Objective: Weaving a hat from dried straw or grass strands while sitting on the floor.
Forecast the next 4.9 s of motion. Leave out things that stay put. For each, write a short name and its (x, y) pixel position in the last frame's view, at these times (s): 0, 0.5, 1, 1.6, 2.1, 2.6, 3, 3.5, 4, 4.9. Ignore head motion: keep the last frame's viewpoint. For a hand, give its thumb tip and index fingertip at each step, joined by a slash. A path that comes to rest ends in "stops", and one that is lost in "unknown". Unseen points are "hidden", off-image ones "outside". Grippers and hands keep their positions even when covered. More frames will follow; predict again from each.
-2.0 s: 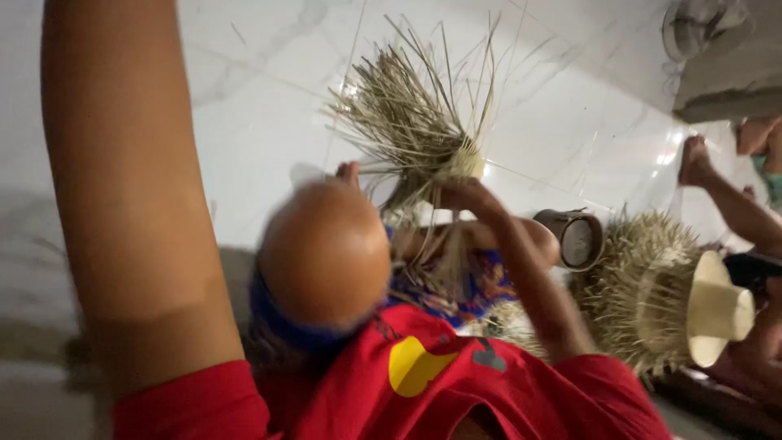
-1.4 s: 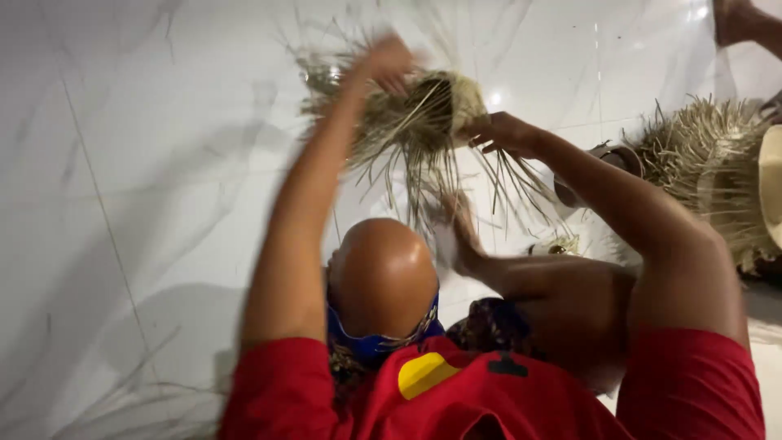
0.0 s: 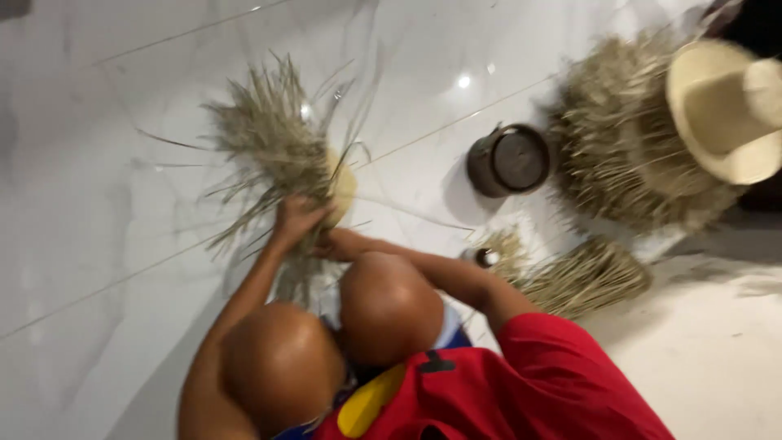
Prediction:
partly woven straw hat with long loose strands: (303, 177) (281, 182) (271, 202) (272, 199) (282, 203) (276, 203) (269, 211) (260, 206) (267, 202) (268, 214)
left hand: (331, 203)/(318, 208) (325, 208)/(320, 214) (307, 216)/(297, 213) (303, 215)/(286, 211) (306, 225)/(298, 216) (308, 227)/(304, 208) (171, 244)/(146, 251) (295, 230)/(267, 210) (302, 209)/(301, 203) (237, 209)/(241, 202)
right hand: (320, 251)/(323, 252) (327, 207)/(330, 207) (311, 194)/(303, 191) (303, 208)/(309, 205) (317, 209)/(320, 209) (308, 204)/(307, 206) (308, 210)/(310, 213) (288, 207)/(291, 205) (321, 180)/(324, 185) (305, 192)/(312, 195)

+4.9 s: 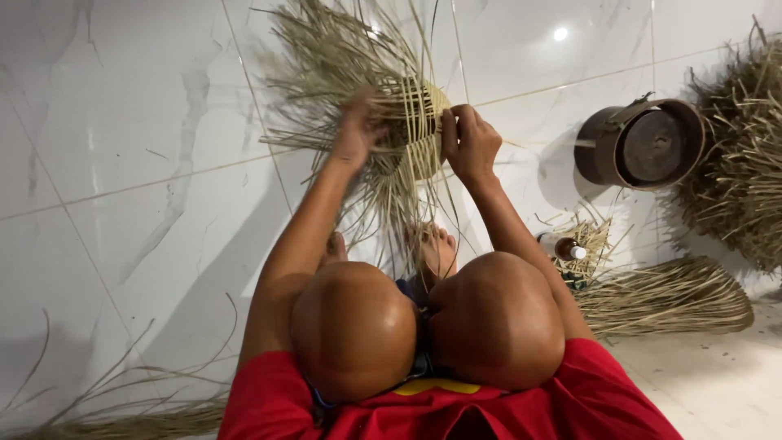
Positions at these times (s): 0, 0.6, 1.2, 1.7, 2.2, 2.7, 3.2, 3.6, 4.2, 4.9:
partly woven straw hat with long loose strands: (397, 117) (387, 113) (379, 118) stops
left hand: (364, 97)/(365, 89) (420, 147)/(407, 143) (414, 146)/(413, 143) (401, 166)/(397, 144) (407, 145)/(396, 137) (409, 157)/(406, 115) (414, 162)/(405, 151) (418, 153)/(417, 130) (410, 160)/(411, 133) (416, 155)/(409, 128)
right hand: (446, 110)/(451, 116) (432, 116)/(435, 117) (427, 118)/(427, 116) (406, 137)/(413, 110) (408, 121)/(410, 118) (416, 98)/(492, 71) (409, 118)/(411, 89) (402, 98)/(414, 112) (409, 103)/(408, 97) (398, 106)/(404, 102)

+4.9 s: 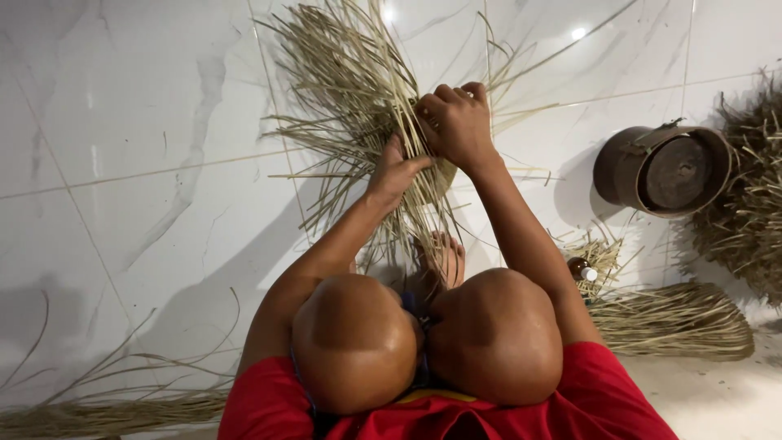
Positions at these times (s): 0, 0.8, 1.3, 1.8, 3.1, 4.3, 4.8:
partly woven straw hat with long loose strands: (397, 125) (404, 127) (404, 116) (400, 105) (412, 118) (397, 113) (393, 112)
left hand: (432, 164)/(427, 136) (439, 159)/(427, 111) (442, 140)/(436, 149) (428, 133)/(428, 142) (429, 165)/(429, 143) (404, 149)/(396, 148) (394, 148)/(396, 146)
right hand: (418, 114)/(424, 110) (453, 103)/(478, 66) (434, 167)/(439, 187) (429, 134)/(432, 122) (387, 191)/(387, 196) (429, 151)/(428, 159) (430, 141)/(427, 153)

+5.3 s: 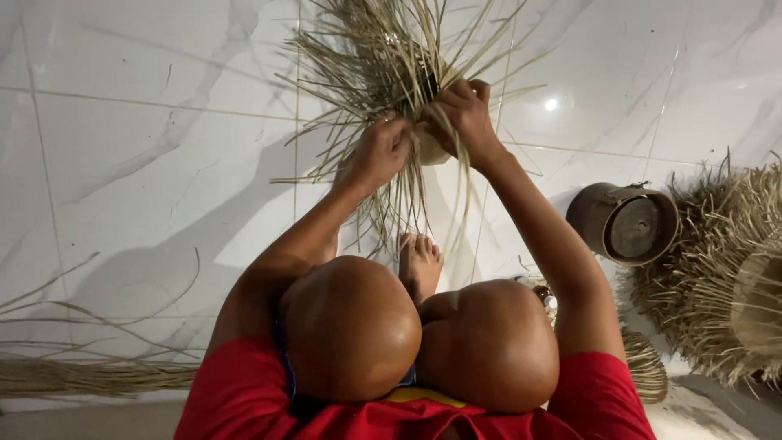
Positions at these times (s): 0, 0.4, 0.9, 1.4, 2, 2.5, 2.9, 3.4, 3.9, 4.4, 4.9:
left hand: (410, 136)/(412, 135) (414, 134)/(413, 133) (410, 126)/(410, 127) (414, 129)/(419, 124) (419, 133)/(423, 130) (419, 131)/(425, 128) (427, 135)/(430, 132) (433, 134)/(435, 134) (434, 127)/(435, 125) (441, 117)/(399, 95) (443, 122)/(429, 144)
right hand: (422, 124)/(422, 113) (416, 132)/(425, 133) (415, 124)/(432, 123) (424, 130)/(435, 136) (431, 130)/(440, 136) (438, 133)/(445, 143) (443, 135)/(453, 138) (438, 134)/(451, 133) (443, 123)/(454, 123) (420, 182)/(418, 157) (485, 177)/(479, 165)

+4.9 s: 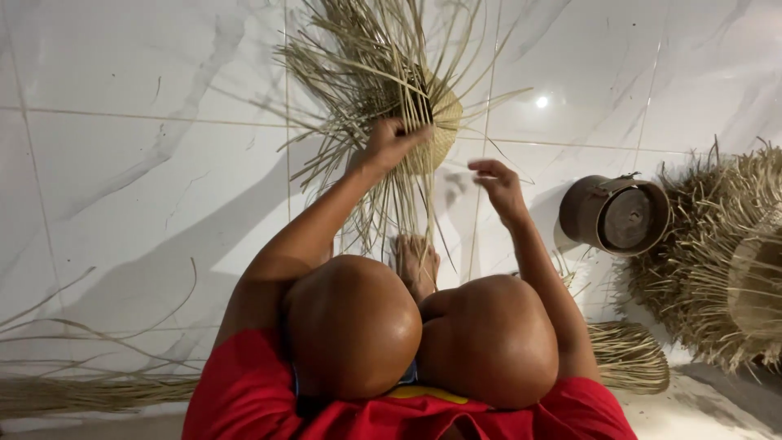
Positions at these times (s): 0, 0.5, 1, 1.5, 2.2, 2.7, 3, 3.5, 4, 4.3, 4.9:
left hand: (433, 123)/(420, 145) (436, 136)/(434, 137) (432, 136)/(434, 145) (371, 114)/(372, 114) (412, 148)/(403, 147) (404, 145)/(406, 144) (404, 147)/(406, 144) (402, 143)/(404, 143) (400, 141)/(403, 143) (404, 139)/(403, 141) (408, 138)/(408, 138)
right hand: (476, 177)/(468, 166) (463, 133)/(453, 137) (434, 139)/(434, 153) (432, 146)/(431, 159) (432, 149)/(430, 157) (435, 148)/(429, 155) (429, 152)/(421, 145) (416, 142)/(414, 141) (412, 136)/(426, 143) (413, 134)/(417, 135) (411, 132)/(427, 130)

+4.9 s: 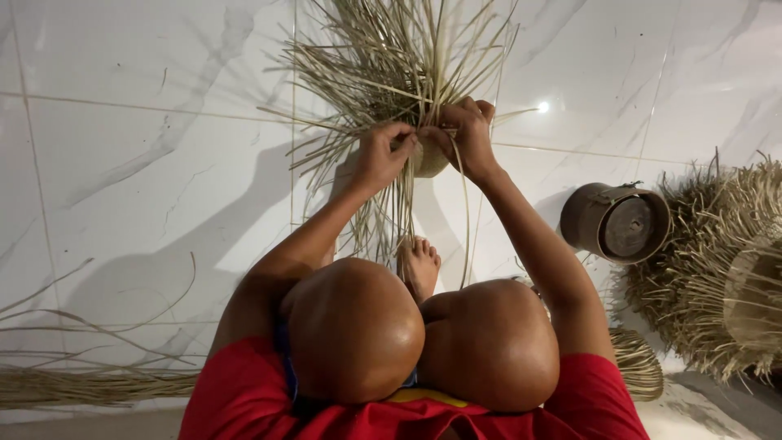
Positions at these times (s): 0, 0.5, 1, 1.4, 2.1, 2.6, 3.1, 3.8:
left hand: (415, 137)/(415, 136) (414, 134)/(419, 133) (418, 132)/(421, 131) (423, 137)/(426, 135) (422, 136)/(422, 146) (430, 133)/(431, 138) (432, 134)/(429, 147) (437, 132)/(430, 152)
right hand: (419, 131)/(435, 129) (424, 138)/(426, 141) (432, 134)/(436, 145) (435, 134)/(444, 136) (443, 140)/(445, 146) (437, 135)/(446, 132) (437, 137)/(452, 136) (444, 144)/(449, 147)

